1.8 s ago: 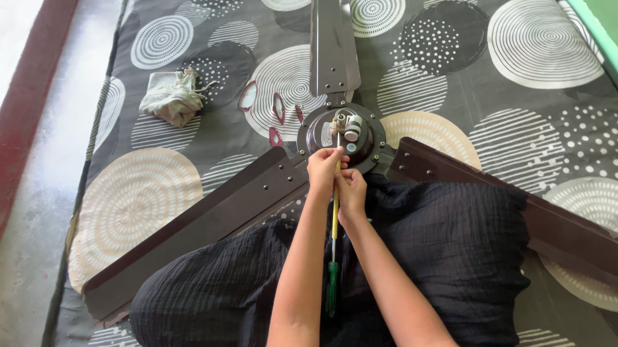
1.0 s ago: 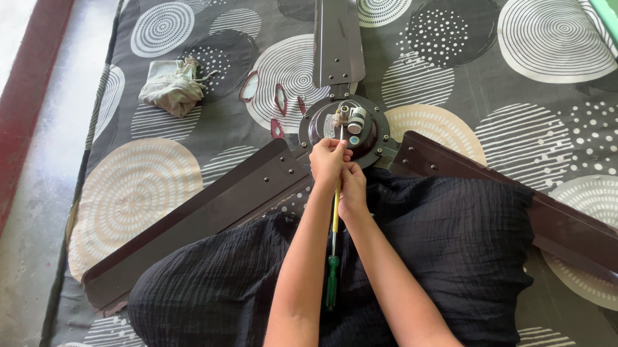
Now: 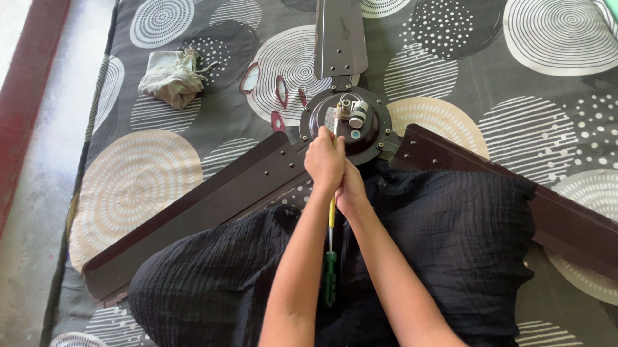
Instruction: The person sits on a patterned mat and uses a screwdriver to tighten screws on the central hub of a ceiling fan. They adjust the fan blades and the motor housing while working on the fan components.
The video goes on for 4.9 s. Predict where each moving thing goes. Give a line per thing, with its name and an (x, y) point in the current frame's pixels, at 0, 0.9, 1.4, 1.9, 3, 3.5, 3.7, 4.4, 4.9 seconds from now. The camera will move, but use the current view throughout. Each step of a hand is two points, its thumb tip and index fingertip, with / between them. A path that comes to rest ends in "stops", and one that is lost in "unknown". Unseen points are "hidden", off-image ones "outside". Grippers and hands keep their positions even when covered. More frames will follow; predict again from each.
yellow screwdriver with green handle: (332, 210) (340, 114) (380, 90) (407, 88) (419, 97) (443, 96) (441, 96) (396, 96) (396, 96)
left hand: (342, 137)/(331, 139) (282, 156)/(278, 153) (313, 150)/(307, 148) (312, 148)/(302, 141) (301, 139)/(299, 134) (300, 141)/(303, 135) (301, 149)/(301, 140) (290, 183)/(286, 139) (297, 157)/(297, 134)
right hand: (340, 155)/(330, 154) (362, 134)/(355, 135) (402, 116)/(396, 115) (414, 106)/(402, 102) (431, 108)/(429, 103) (450, 109)/(455, 103) (444, 102)/(448, 101) (378, 167)/(396, 125) (398, 139)/(402, 128)

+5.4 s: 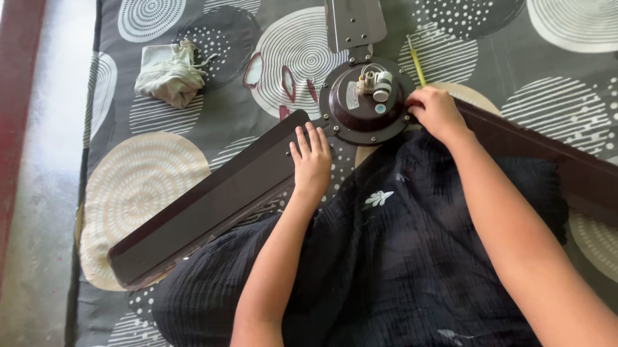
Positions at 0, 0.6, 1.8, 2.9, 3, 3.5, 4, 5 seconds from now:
left hand: (320, 159)/(318, 130) (358, 161)/(357, 141) (408, 123)/(402, 121) (408, 114)/(407, 112) (409, 118)/(410, 113) (342, 48)/(336, 53) (345, 56)/(344, 51) (345, 72)/(340, 61)
right hand: (414, 108)/(411, 100) (411, 100)/(416, 98) (559, 197)/(548, 191) (377, 54)/(369, 45) (368, 56)/(362, 47) (359, 57)/(367, 51) (360, 56)/(367, 52) (363, 60)/(361, 54)

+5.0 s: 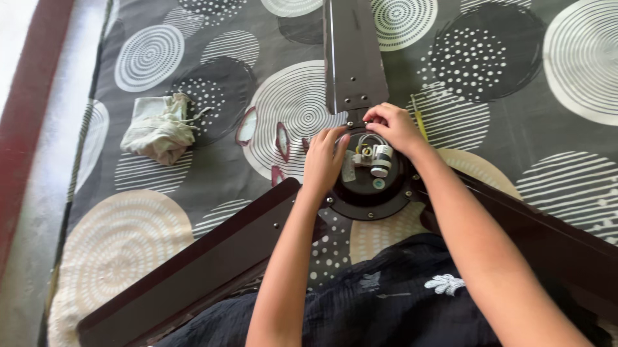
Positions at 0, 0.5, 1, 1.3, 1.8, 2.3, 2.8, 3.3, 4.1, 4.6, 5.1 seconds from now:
yellow screwdriver with green handle: (422, 127) (424, 119) (459, 99) (457, 134) stops
dark brown three-blade ceiling fan: (368, 172) (368, 158) (372, 149) (376, 131) (370, 152) outside stops
left hand: (349, 144)/(344, 132) (397, 193)/(347, 143) (401, 180)/(352, 132) (395, 162)/(359, 114) (303, 149)/(294, 148) (191, 146)/(292, 91) (221, 197)/(300, 118) (285, 176)/(323, 125) (300, 199)/(323, 148) (325, 205)/(351, 159) (326, 195)/(349, 155)
right hand: (370, 127)/(368, 120) (417, 124)/(435, 111) (468, 109)/(465, 105) (392, 141)/(402, 108) (388, 136)/(397, 106) (442, 85)/(373, 88) (536, 143)/(418, 101) (472, 166)/(412, 132) (453, 179)/(401, 149) (451, 183)/(410, 159) (430, 176)/(395, 155)

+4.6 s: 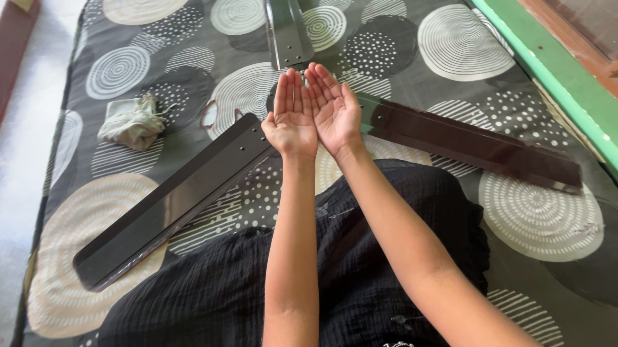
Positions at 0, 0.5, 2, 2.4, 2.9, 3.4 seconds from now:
left hand: (272, 108)/(285, 74) (275, 116)/(287, 86) (300, 96)/(282, 92) (275, 99)/(272, 88) (280, 148)/(257, 138) (255, 108)/(279, 91)
right hand: (344, 82)/(317, 66) (338, 92)/(315, 80) (339, 91)/(307, 89) (335, 88)/(305, 83) (310, 132)/(315, 114) (343, 92)/(312, 84)

